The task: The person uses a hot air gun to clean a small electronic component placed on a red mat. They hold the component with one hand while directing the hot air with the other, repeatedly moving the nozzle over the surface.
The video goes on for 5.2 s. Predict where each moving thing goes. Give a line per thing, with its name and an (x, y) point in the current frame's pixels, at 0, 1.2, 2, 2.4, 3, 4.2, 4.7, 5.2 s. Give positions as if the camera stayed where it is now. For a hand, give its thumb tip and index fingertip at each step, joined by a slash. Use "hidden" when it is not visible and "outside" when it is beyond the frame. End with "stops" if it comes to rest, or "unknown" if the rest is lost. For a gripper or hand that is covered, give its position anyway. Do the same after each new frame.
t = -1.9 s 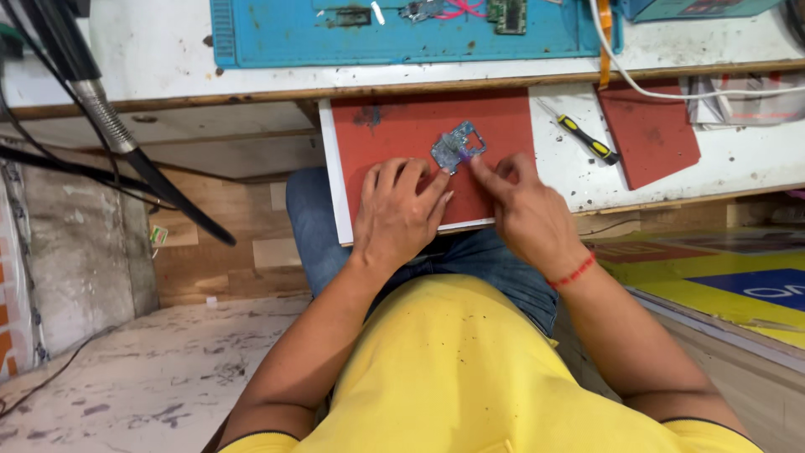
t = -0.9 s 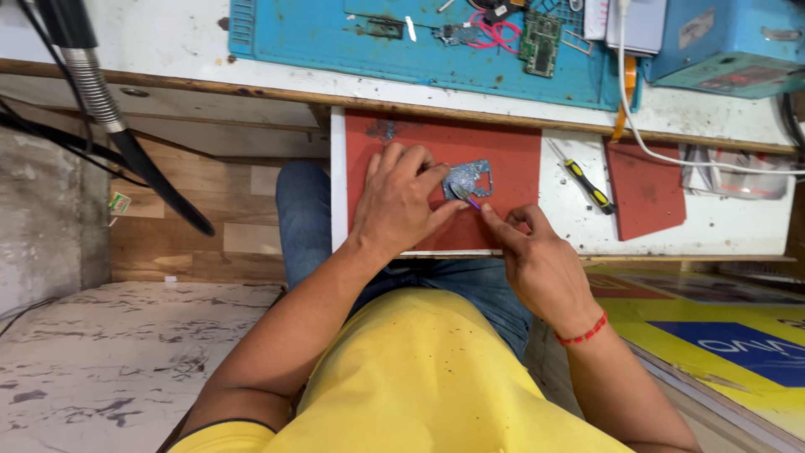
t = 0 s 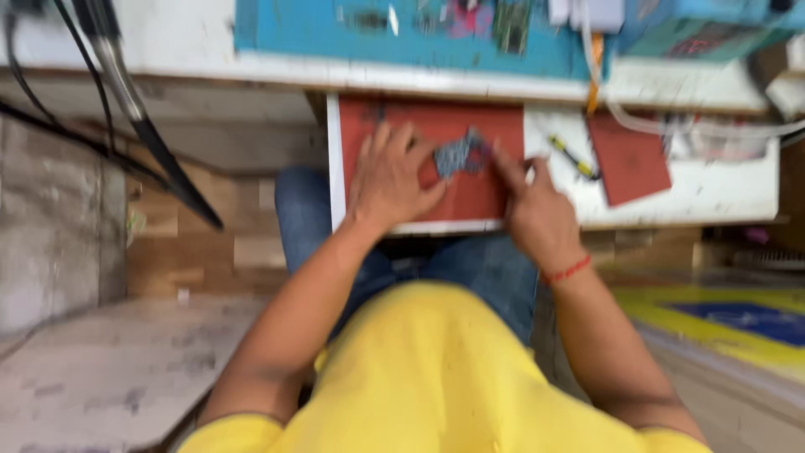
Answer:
small blue circuit board: (458, 156) (461, 155) (457, 141) (457, 136) (456, 135) (456, 134) (455, 134) (457, 141)
purple and teal toothbrush: (487, 150) (483, 147) (463, 157) (459, 149) (464, 147) (460, 135) (456, 147) (465, 152)
right hand: (513, 194)/(494, 147) (512, 192)/(490, 151) (497, 193)/(469, 155) (496, 191)/(467, 151) (500, 190)/(470, 150) (492, 179)/(467, 142) (488, 189)/(458, 153) (502, 191)/(471, 154)

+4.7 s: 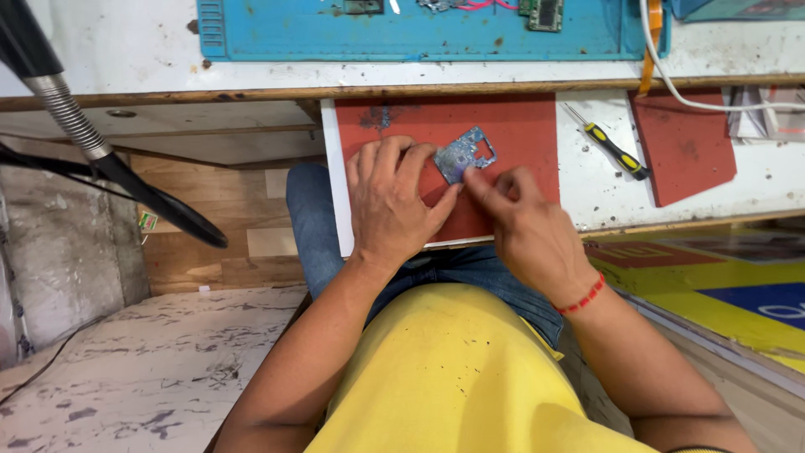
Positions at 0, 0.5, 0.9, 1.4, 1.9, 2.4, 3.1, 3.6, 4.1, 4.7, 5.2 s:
small blue circuit board: (463, 155) (465, 163) (460, 158) (459, 160) (458, 159) (454, 160) (454, 161) (448, 164) (444, 165) (451, 160) (456, 156)
purple and teal toothbrush: (464, 166) (475, 172) (485, 153) (482, 155) (480, 155) (457, 187) (462, 179) (472, 154) (468, 153) (451, 168) (442, 162)
left hand: (455, 188)/(433, 148) (461, 191)/(440, 154) (461, 184)/(435, 153) (456, 192)/(433, 155) (453, 189)/(430, 158) (444, 198)/(415, 162) (442, 192)/(422, 159) (440, 194)/(419, 167) (441, 197)/(420, 171) (439, 197)/(422, 161) (442, 194)/(425, 149)
right hand: (503, 213)/(467, 174) (519, 214)/(483, 174) (529, 202)/(496, 159) (518, 204)/(490, 161) (518, 206)/(488, 164) (510, 237)/(468, 192) (503, 211)/(466, 169) (506, 200)/(472, 149) (501, 207)/(472, 157) (491, 222)/(456, 174) (487, 215)/(452, 168)

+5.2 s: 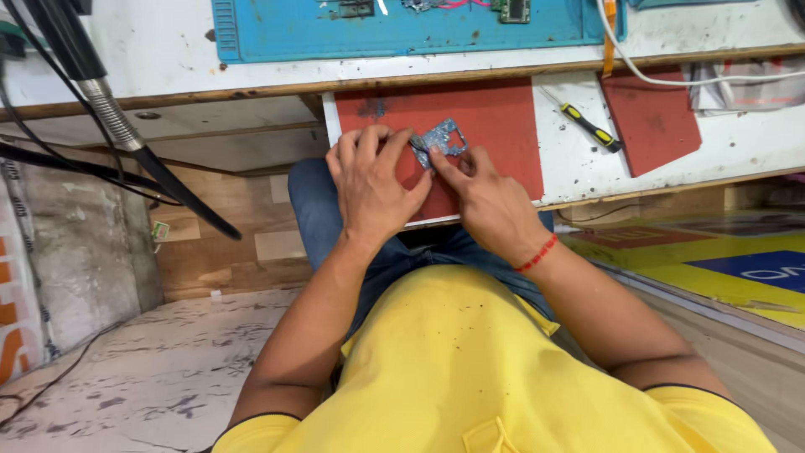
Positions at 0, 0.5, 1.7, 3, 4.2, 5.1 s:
small blue circuit board: (439, 142) (440, 153) (441, 151) (442, 147) (429, 158) (429, 158)
purple and teal toothbrush: (428, 150) (437, 173) (441, 171) (460, 149) (527, 132) (540, 150)
black hot air gun: (68, 38) (68, 38) (68, 38) (68, 38) (68, 38) (416, 184)
left hand: (429, 177)/(411, 137) (431, 181)/(413, 150) (429, 182)/(412, 152) (433, 181)/(417, 156) (278, 131)/(206, 103) (402, 246)/(390, 235)
right hand: (470, 194)/(437, 154) (488, 206)/(445, 168) (484, 212)/(450, 172) (486, 188)/(460, 148) (539, 152)/(542, 130) (454, 195)/(466, 164)

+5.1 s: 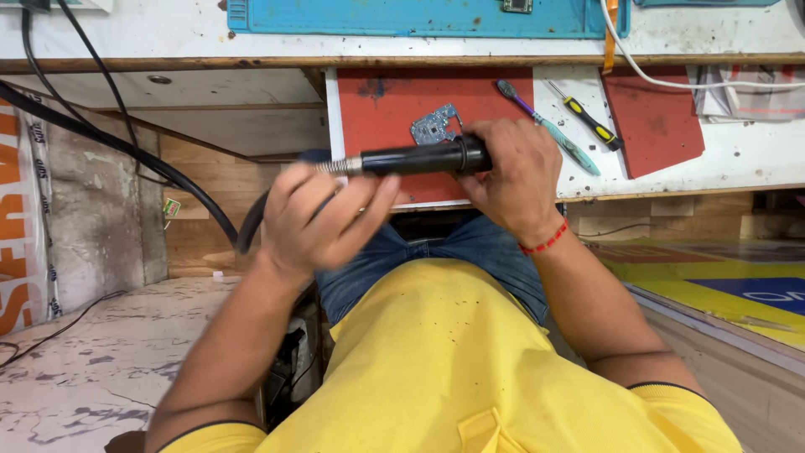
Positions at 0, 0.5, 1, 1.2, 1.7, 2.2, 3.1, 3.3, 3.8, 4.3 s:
small blue circuit board: (435, 126) (435, 126) (431, 137) (436, 141) (439, 146) (443, 150) (435, 142) (440, 139) (431, 137) (423, 138)
black hot air gun: (421, 159) (327, 172) (331, 173) (332, 176) (336, 169) (330, 177) (326, 176) (335, 177) (327, 180) (321, 195)
left hand: (400, 203)/(387, 184) (347, 152)/(356, 151) (363, 156)/(364, 151) (365, 158)/(366, 153) (367, 166)/(363, 158) (370, 164)/(369, 159) (360, 159)/(356, 150) (369, 161)/(362, 151) (366, 156)/(362, 148) (360, 165)/(355, 159)
right hand: (456, 166)/(469, 132) (445, 164)/(437, 108) (464, 157)/(442, 114) (467, 154)/(446, 115) (470, 165)/(449, 128) (469, 159)/(450, 123) (463, 157)/(446, 117) (465, 156)/(449, 117) (455, 150)/(431, 113) (449, 148)/(427, 113)

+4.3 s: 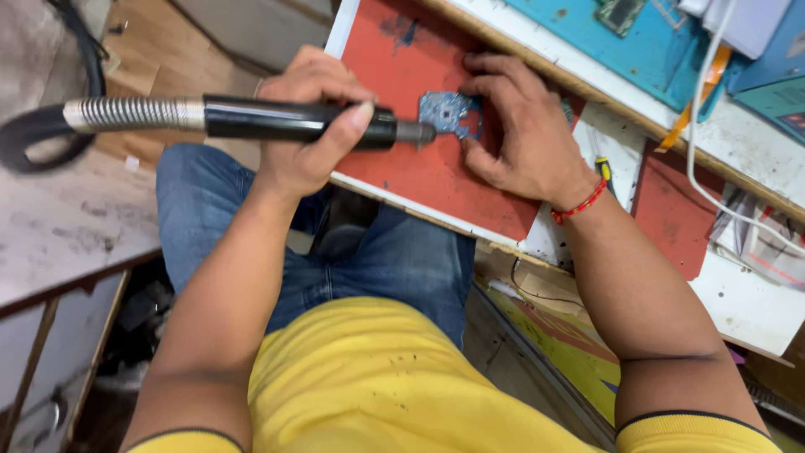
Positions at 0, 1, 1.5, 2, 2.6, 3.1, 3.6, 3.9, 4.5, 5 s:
black hot air gun: (299, 122) (302, 113) (320, 113) (314, 117) (299, 108) (304, 102) (301, 106) (299, 116) stops
left hand: (359, 103)/(356, 93) (373, 95)/(368, 78) (384, 93)/(379, 70) (386, 122)/(370, 85) (361, 95)/(355, 79) (364, 87)/(365, 73) (367, 98)/(363, 81) (368, 98)/(363, 78) (374, 113)/(367, 86) (369, 95)/(359, 75)
right hand: (472, 142)/(469, 86) (476, 139)/(473, 82) (480, 133)/(475, 69) (468, 144)/(464, 85) (466, 138)/(471, 79) (476, 143)/(477, 79) (471, 142)/(471, 84) (471, 140)/(469, 83) stops

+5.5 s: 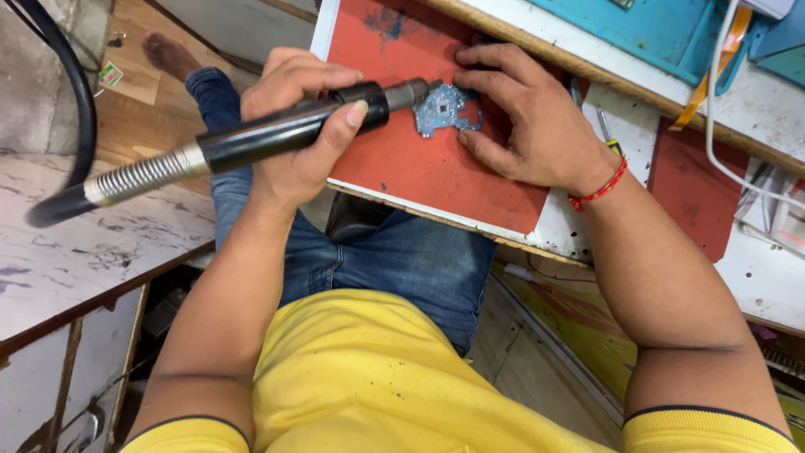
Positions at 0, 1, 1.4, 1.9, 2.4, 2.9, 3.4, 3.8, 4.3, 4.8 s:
black hot air gun: (293, 128) (291, 129) (299, 128) (296, 125) (283, 132) (282, 129) (277, 121) (280, 128) (264, 126) (281, 140)
left hand: (366, 120)/(354, 91) (362, 110)/(351, 87) (372, 118)/(360, 87) (372, 115)/(358, 84) (357, 123)/(351, 97) (349, 107)/(339, 84) (354, 108)/(345, 84) (346, 100)/(337, 81) (339, 107)/(328, 87) (349, 126)/(341, 100)

